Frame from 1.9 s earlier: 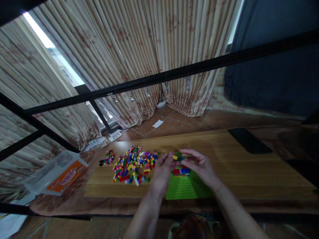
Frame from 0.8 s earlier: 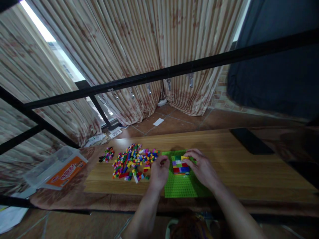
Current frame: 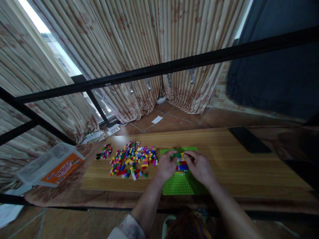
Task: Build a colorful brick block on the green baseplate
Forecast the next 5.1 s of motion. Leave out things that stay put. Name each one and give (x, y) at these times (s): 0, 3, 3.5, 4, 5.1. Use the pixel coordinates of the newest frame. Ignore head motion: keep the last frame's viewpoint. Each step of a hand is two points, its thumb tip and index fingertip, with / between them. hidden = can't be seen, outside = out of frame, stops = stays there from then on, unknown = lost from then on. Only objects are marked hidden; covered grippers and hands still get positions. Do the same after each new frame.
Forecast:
small dark green brick: (146, 175) (146, 175) (166, 169) (189, 163) (185, 160)
right hand: (185, 155)/(182, 154) (156, 176)/(153, 175) (146, 178)/(145, 179) (189, 165)/(189, 166) (184, 161)/(185, 161)

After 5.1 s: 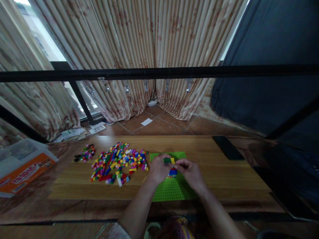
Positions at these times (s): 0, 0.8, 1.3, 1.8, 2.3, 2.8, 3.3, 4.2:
left hand: (170, 164)/(172, 158) (121, 183)/(122, 178) (117, 192)/(119, 182) (127, 182)/(128, 176) (121, 173)/(125, 167) (130, 154)/(133, 151) (135, 152)/(139, 153) (169, 165)/(172, 159)
right hand: (175, 166)/(175, 166) (185, 161)/(184, 164) (182, 161)/(181, 164) unknown

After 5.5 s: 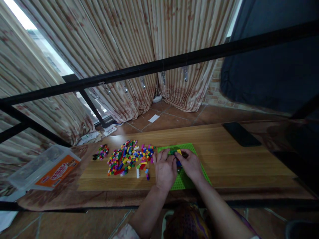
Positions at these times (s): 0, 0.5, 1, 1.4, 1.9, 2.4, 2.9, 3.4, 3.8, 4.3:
left hand: (174, 160)/(177, 159) (152, 164)/(155, 160) (126, 168)/(129, 164) (127, 165)/(129, 162) (124, 175)/(126, 171) (137, 168)/(140, 164) (143, 159)/(144, 159) (141, 159)/(143, 160) (141, 159)/(142, 158) (167, 158)/(169, 154)

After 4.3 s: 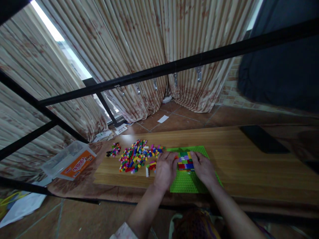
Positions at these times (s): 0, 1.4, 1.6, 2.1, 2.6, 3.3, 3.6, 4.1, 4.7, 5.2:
left hand: (177, 159)/(179, 156) (184, 161)/(186, 163) (184, 160)/(185, 162) (182, 160)/(185, 160) (183, 162)/(185, 160) (162, 175)/(162, 164) (126, 177)/(129, 176) (113, 168)/(115, 168) stops
right hand: (192, 152)/(190, 155) (191, 152)/(188, 156) (191, 153)/(188, 156) (190, 153)/(188, 156) (187, 154)/(188, 155) (194, 154)/(193, 154) (196, 158)/(195, 156) (204, 175)/(203, 170) (187, 194)/(184, 189) (158, 186)/(156, 182)

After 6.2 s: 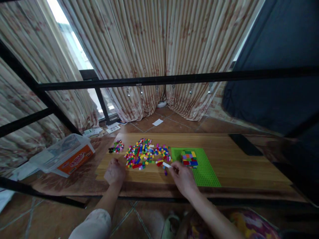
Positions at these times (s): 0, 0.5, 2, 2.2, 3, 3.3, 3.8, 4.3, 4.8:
long white brick: (167, 165) (202, 159) (189, 162) stops
left hand: (118, 161)/(118, 162) (117, 162)/(117, 163) (185, 160)/(185, 162) (185, 161)/(185, 162) (186, 161)/(186, 164) (186, 161)/(187, 162) (186, 161)/(187, 162) (186, 161)/(188, 162) (166, 173)/(167, 169)
right hand: (171, 167)/(170, 170) (208, 161)/(204, 159) (193, 162)/(191, 164) (193, 162)/(191, 165) (193, 162)/(191, 165) (198, 163)/(193, 159) (199, 163)/(195, 162) (198, 165)/(195, 162) (203, 164)/(200, 162)

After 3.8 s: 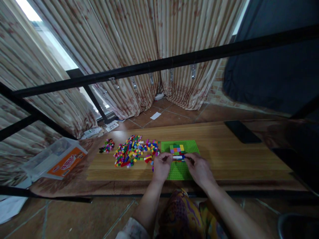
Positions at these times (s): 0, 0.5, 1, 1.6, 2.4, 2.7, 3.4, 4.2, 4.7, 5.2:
small light blue brick: (150, 165) (150, 165) (150, 165) (150, 165) hidden hidden (179, 156) (189, 153) (188, 154) (190, 150)
left hand: (172, 156)/(174, 157) (173, 157)/(175, 157) (151, 171)/(152, 166) (111, 162)/(111, 157) (113, 159)/(112, 157) (149, 164)/(152, 165) (148, 165)/(149, 169) (149, 166)/(150, 162) (150, 172)/(150, 166) (150, 165)/(152, 163)
right hand: (186, 158)/(183, 156) (185, 159)/(184, 156) (190, 158)/(188, 156) (154, 158)/(150, 161) (152, 162)/(148, 159) (152, 166)/(144, 160) (178, 160)/(174, 155) (187, 153)/(187, 151) (187, 155)/(188, 152) (188, 151)/(191, 149)

